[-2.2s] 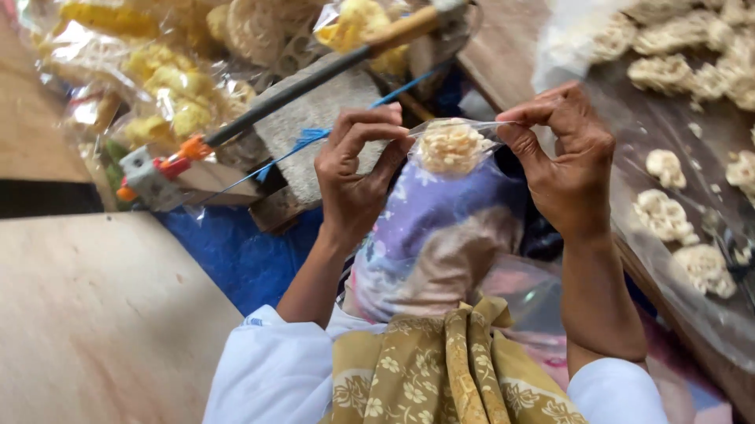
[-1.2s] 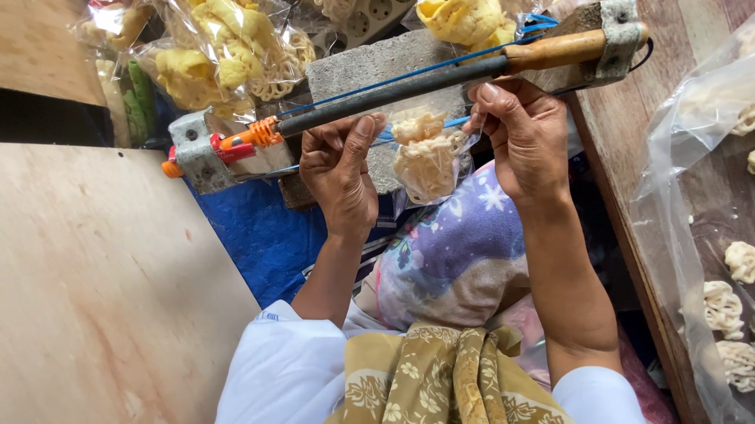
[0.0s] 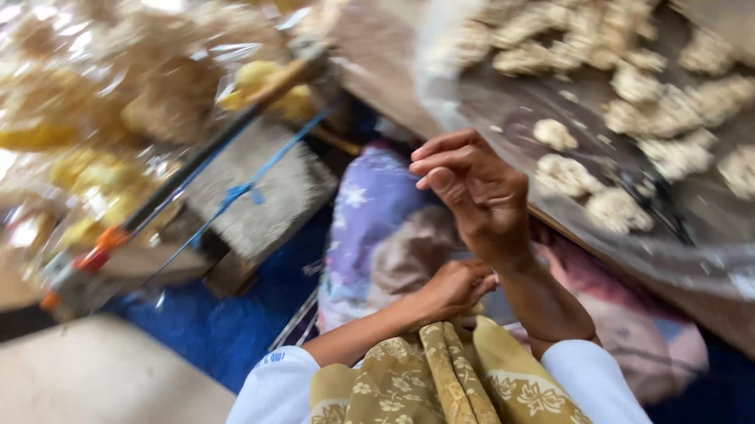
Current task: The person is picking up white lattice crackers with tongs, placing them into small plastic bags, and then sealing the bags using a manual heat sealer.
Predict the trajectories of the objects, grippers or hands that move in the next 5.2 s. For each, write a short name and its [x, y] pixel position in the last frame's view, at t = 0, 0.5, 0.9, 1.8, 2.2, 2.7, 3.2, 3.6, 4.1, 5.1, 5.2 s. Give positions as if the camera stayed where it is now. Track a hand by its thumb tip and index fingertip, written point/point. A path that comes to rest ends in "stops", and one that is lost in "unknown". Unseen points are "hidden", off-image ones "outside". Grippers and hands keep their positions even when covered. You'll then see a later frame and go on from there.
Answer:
black and metal tongs: [656, 207] [656, 207] [656, 207] [656, 207] [645, 201] [674, 233] outside outside outside [685, 239] [660, 248]
small clear plastic bag: hidden hidden hidden [629, 214] [550, 132] [537, 134] [542, 187] [550, 215] [560, 197] [566, 234] [559, 238]
white lattice cracker: [617, 211] [617, 211] [617, 211] [617, 211] [617, 211] [622, 198] [700, 169] [712, 169] [746, 175] [617, 211] [603, 222]
left hand: [492, 282]/[487, 282] [500, 350]/[521, 324] [494, 369]/[502, 357] [585, 196]/[593, 197] [509, 131]/[511, 112] [507, 131]/[511, 121] [527, 162]/[532, 177] [525, 164]/[526, 194] [536, 176]/[540, 165] [540, 198]/[531, 219] [540, 217]/[551, 224]
right hand: [437, 171]/[424, 169] [754, 298]/[715, 282] outside [746, 245]/[734, 245] [638, 221]/[664, 182] [683, 260]/[696, 225] outside outside outside outside/[743, 235] [720, 256]/[706, 234]

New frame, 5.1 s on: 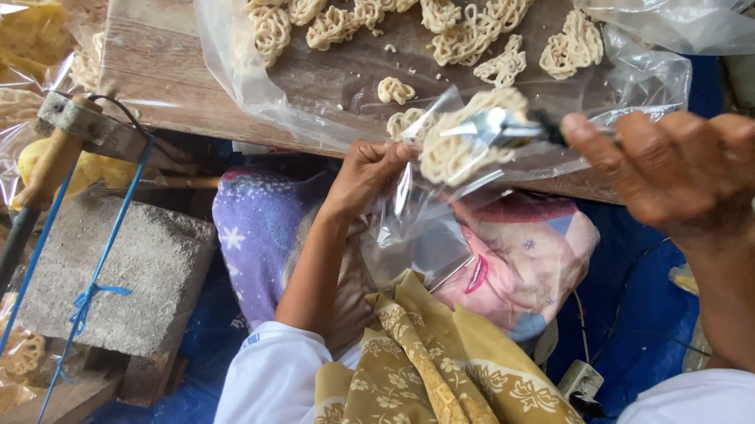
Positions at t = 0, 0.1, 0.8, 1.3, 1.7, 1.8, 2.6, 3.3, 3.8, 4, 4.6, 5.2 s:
black and metal tongs: [537, 130] [521, 148] [475, 118] [551, 63] [527, 40] [541, 33] [541, 98] [543, 101] [522, 124] [532, 104] [506, 109] [490, 112]
small clear plastic bag: [446, 171] [442, 177] [369, 121] [370, 127] [383, 133] [387, 134] [423, 145] [436, 150] [424, 172] [424, 174] [442, 162] [397, 192]
white lattice cracker: [470, 138] [463, 155] [354, 101] [357, 126] [376, 130] [386, 132] [413, 144] [422, 151] [416, 189] [415, 193] [426, 183] [387, 197]
white lattice cracker: [462, 41] [462, 41] [462, 41] [462, 41] [462, 41] [466, 33] [463, 111] [454, 124] [436, 161] [434, 163] [440, 146] [389, 182]
left hand: [408, 149]/[412, 171] [417, 168]/[430, 166] [348, 126]/[356, 109] [336, 112]/[340, 76] [368, 137]/[350, 73] [393, 149]/[358, 73] [424, 182]/[404, 97] [431, 175]/[426, 118] [429, 166]/[427, 114] [423, 154]/[427, 112] [440, 138]/[432, 94] [323, 147]/[334, 140]
right hand: [601, 114]/[575, 109] [566, 134]/[548, 121] [498, 124]/[489, 96] [558, 82]/[570, 73] [543, 63]/[546, 46] [557, 58]/[557, 35] [589, 113]/[568, 71] [589, 113]/[569, 77] [557, 133]/[535, 105] [563, 121]/[549, 80] [481, 109]/[463, 108] [437, 126]/[437, 140]

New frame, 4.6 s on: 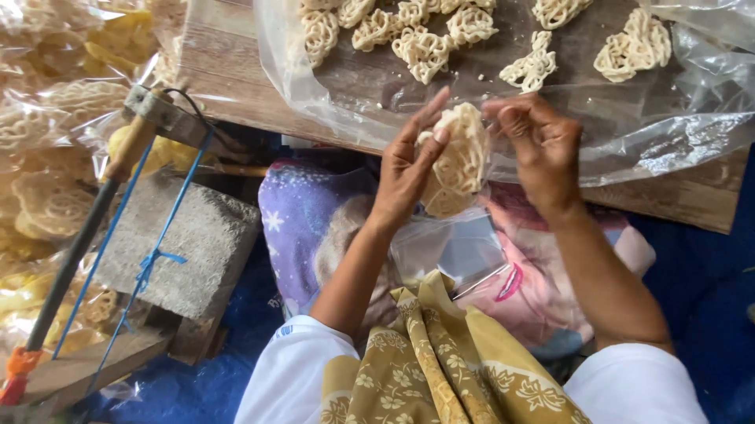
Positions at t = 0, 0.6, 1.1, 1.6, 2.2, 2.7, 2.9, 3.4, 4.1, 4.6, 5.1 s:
black and metal tongs: [539, 115] [523, 121] stops
small clear plastic bag: [458, 159] [410, 184] [307, 201] [167, 252] [124, 256] [120, 254] [121, 258] [23, 191] hidden hidden hidden
white lattice cracker: [448, 183] [409, 199] [310, 208] [178, 260] [136, 262] [130, 259] [128, 261] [14, 197] hidden hidden hidden
white lattice cracker: [462, 146] [411, 182] [311, 192] [184, 235] [137, 240] [136, 239] [138, 244] [33, 172] hidden hidden hidden
left hand: [455, 135]/[451, 93] [343, 138]/[354, 132] [251, 196]/[230, 174] [99, 280]/[96, 297] [65, 289]/[76, 308] [67, 291]/[79, 309] [68, 292]/[78, 312] [278, 236]/[277, 233] [461, 294]/[467, 262] [471, 320]/[484, 301] [498, 224]/[480, 224]
right hand: [498, 108]/[483, 107] [452, 123]/[453, 137] [324, 157]/[322, 131] [159, 194]/[167, 187] [100, 196]/[105, 194] [96, 200]/[105, 197] [109, 202]/[108, 200] [188, 134]/[172, 105] [565, 139]/[555, 133] [695, 158]/[692, 151] [518, 240]/[512, 217]

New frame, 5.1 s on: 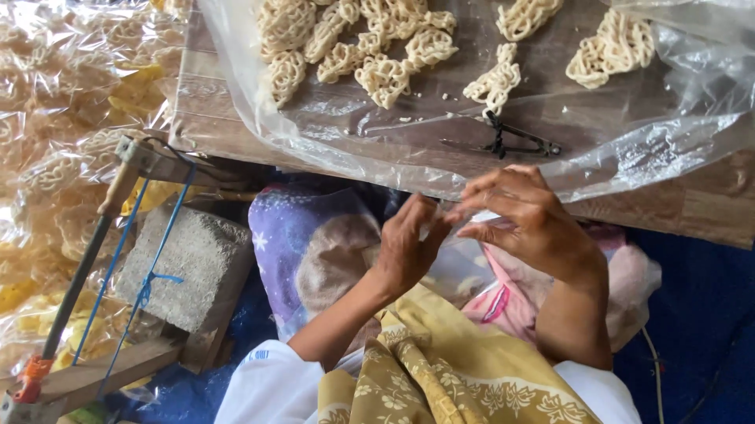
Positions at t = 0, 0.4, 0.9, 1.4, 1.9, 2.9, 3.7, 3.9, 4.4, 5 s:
black and metal tongs: [505, 138] [505, 138] [479, 132] [660, 77] [586, 56] [514, 110] [568, 54] [570, 55] [577, 75] [543, 87]
small clear plastic bag: [454, 230] [460, 180] [334, 133] [352, 123] [388, 139] [407, 175] [387, 152] [391, 151] [381, 158] [382, 160]
white lattice cracker: hidden hidden hidden hidden [506, 34] [427, 118] [477, 42] [482, 40] [489, 53] [461, 47]
left hand: [456, 220]/[436, 221] [412, 189]/[416, 190] [315, 147]/[314, 136] [332, 147]/[333, 135] [356, 147]/[370, 139] [372, 165]/[384, 150] [355, 152]/[369, 141] [349, 150]/[369, 145] [345, 156]/[371, 145] [345, 156]/[369, 152]
right hand: [464, 232]/[458, 211] [510, 163]/[515, 172] [469, 148]/[480, 105] [640, 100]/[662, 49] [570, 75]/[588, 32] [522, 141]/[514, 100] [563, 97]/[559, 57] [564, 97]/[561, 55] [571, 116]/[563, 106] [524, 135]/[521, 124]

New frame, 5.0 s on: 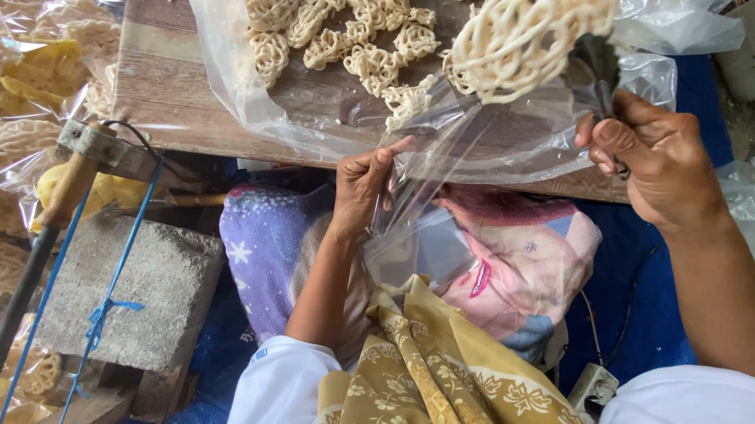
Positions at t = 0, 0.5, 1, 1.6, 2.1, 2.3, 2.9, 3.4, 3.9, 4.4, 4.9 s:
black and metal tongs: [599, 85] [592, 83] [578, 112] [572, 87] [581, 114] [601, 111] [586, 99] [596, 100] [544, 137] [521, 114] [318, 46]
small clear plastic bag: [427, 153] [433, 146] [423, 152] [399, 142] [409, 150] [412, 155] [408, 141] [420, 155] [444, 163] [419, 168] [352, 192]
white lattice cracker: [528, 42] [525, 45] [507, 76] [509, 45] [492, 87] [495, 101] [501, 81] [504, 85] [448, 152] [422, 151] [338, 183]
left hand: [389, 151]/[407, 146] [395, 155]/[407, 143] [402, 155]/[403, 149] [364, 145]/[368, 134] [371, 150]/[368, 130] [372, 156]/[371, 134] [366, 141]/[379, 128] [380, 160]/[387, 152] [396, 171]/[410, 158] [398, 180]/[411, 177] [342, 205]/[348, 199]
right hand: [596, 129]/[581, 119] [596, 129]/[580, 106] [595, 153]/[590, 103] [582, 127]/[571, 88] [592, 152]/[583, 97] [610, 147]/[601, 87] [604, 138]/[600, 83] [615, 135]/[604, 86] [566, 169]/[540, 131] [532, 149]/[504, 72] [323, 57]/[323, 8]

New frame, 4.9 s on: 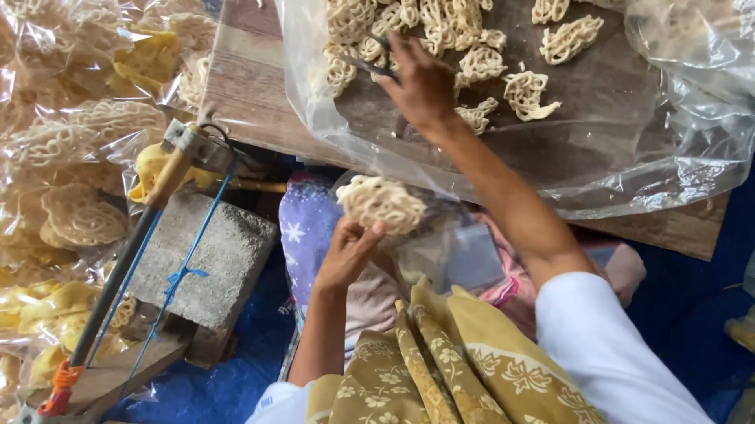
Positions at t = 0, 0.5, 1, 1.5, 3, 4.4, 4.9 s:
black and metal tongs: [380, 61] [487, 68] [366, 94] [520, 105] [504, 53] [632, 118] [749, 147]
small clear plastic bag: [392, 214] [389, 216] [390, 216] [406, 228] [425, 192] [542, 134] [610, 166]
white lattice cracker: [380, 204] [378, 209] [381, 207] [395, 221] [416, 177] [516, 140] [582, 177]
white lattice cracker: [339, 68] [339, 68] [334, 73] [494, 71] [479, 22] [597, 117] [671, 153]
left hand: [380, 227]/[387, 220] [360, 201]/[391, 193] [364, 189]/[377, 167] [353, 188]/[375, 191] [412, 186]/[412, 182] [508, 171]/[518, 120] [580, 209]/[586, 171]
right hand: [383, 71]/[392, 26] [484, 72]/[497, 34] [371, 109]/[363, 65] [510, 131]/[528, 87] [505, 74]/[518, 35] [649, 158]/[641, 109] [738, 190]/outside

